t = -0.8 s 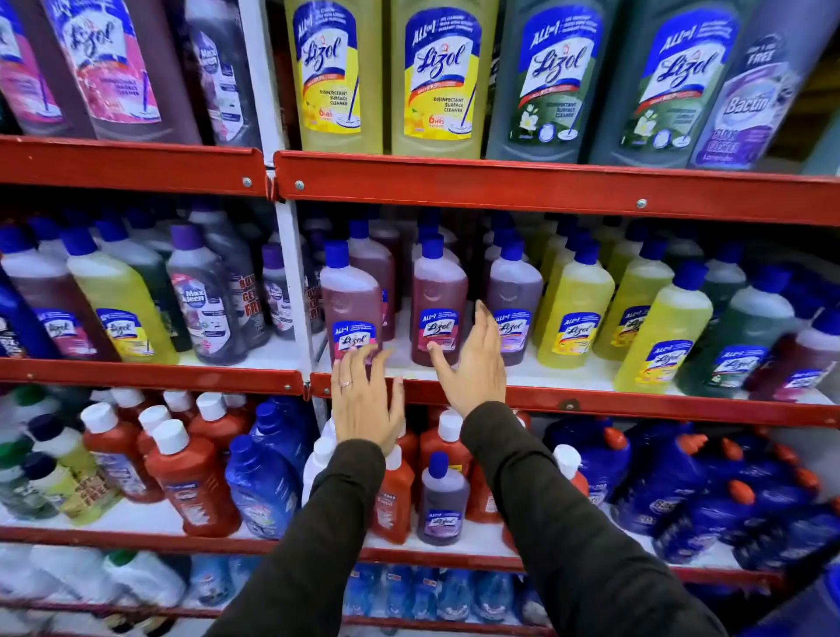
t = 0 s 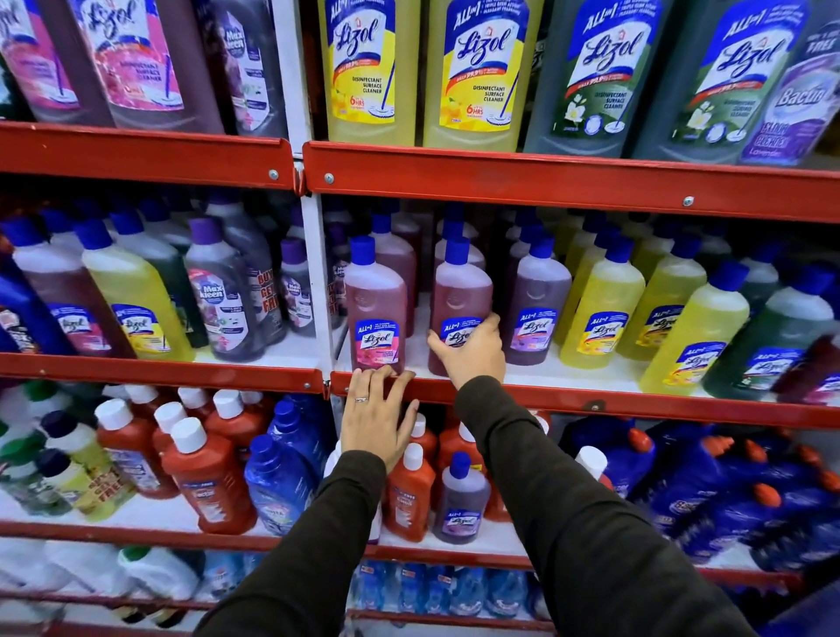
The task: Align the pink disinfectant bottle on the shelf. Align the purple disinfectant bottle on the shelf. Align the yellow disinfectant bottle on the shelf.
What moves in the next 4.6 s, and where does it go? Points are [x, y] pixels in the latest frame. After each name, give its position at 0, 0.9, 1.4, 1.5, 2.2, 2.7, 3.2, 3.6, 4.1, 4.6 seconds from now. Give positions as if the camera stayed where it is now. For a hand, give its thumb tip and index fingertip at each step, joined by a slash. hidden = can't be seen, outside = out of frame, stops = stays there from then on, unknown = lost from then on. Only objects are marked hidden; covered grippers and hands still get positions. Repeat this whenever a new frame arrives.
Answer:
purple Lizol bottle with blue cap: [537, 306] [537, 306] [536, 304] [536, 304] [538, 320] stops
yellow Lizol bottle with blue cap: [604, 309] [604, 309] [604, 309] [604, 309] [604, 309] [604, 309] [604, 309] [611, 325] [618, 329] [620, 328]
left hand: [411, 404]/[399, 379] [412, 399]/[399, 381] [413, 401]/[397, 382] [413, 401]/[398, 382] [415, 401]/[399, 383] [413, 399]/[396, 384] [415, 399]/[395, 386] [415, 395]/[394, 384] [536, 417]/[524, 382] [627, 346]/[588, 325]
right hand: [429, 332]/[481, 321] [516, 311]/[571, 311] [507, 324]/[563, 310] [503, 319]/[561, 310] [504, 341]/[563, 326] [585, 321]/[636, 323] [564, 339]/[619, 335] [577, 358]/[631, 349] [638, 339]/[653, 334] [669, 342]/[635, 334]

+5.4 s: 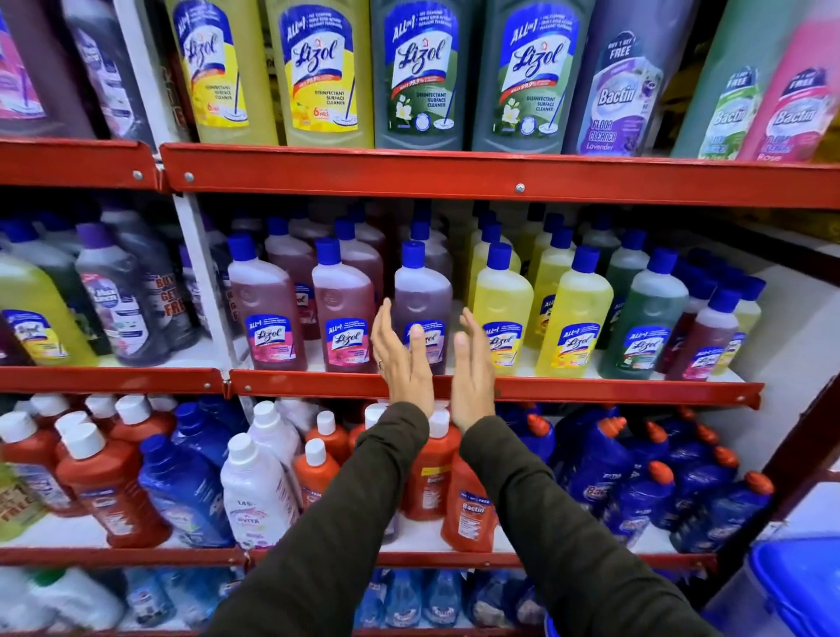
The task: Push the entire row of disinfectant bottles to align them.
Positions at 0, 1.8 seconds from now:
left hand: [418, 324]/[396, 300] [319, 313]/[315, 299]
right hand: [464, 333]/[468, 311] [359, 320]/[358, 311]

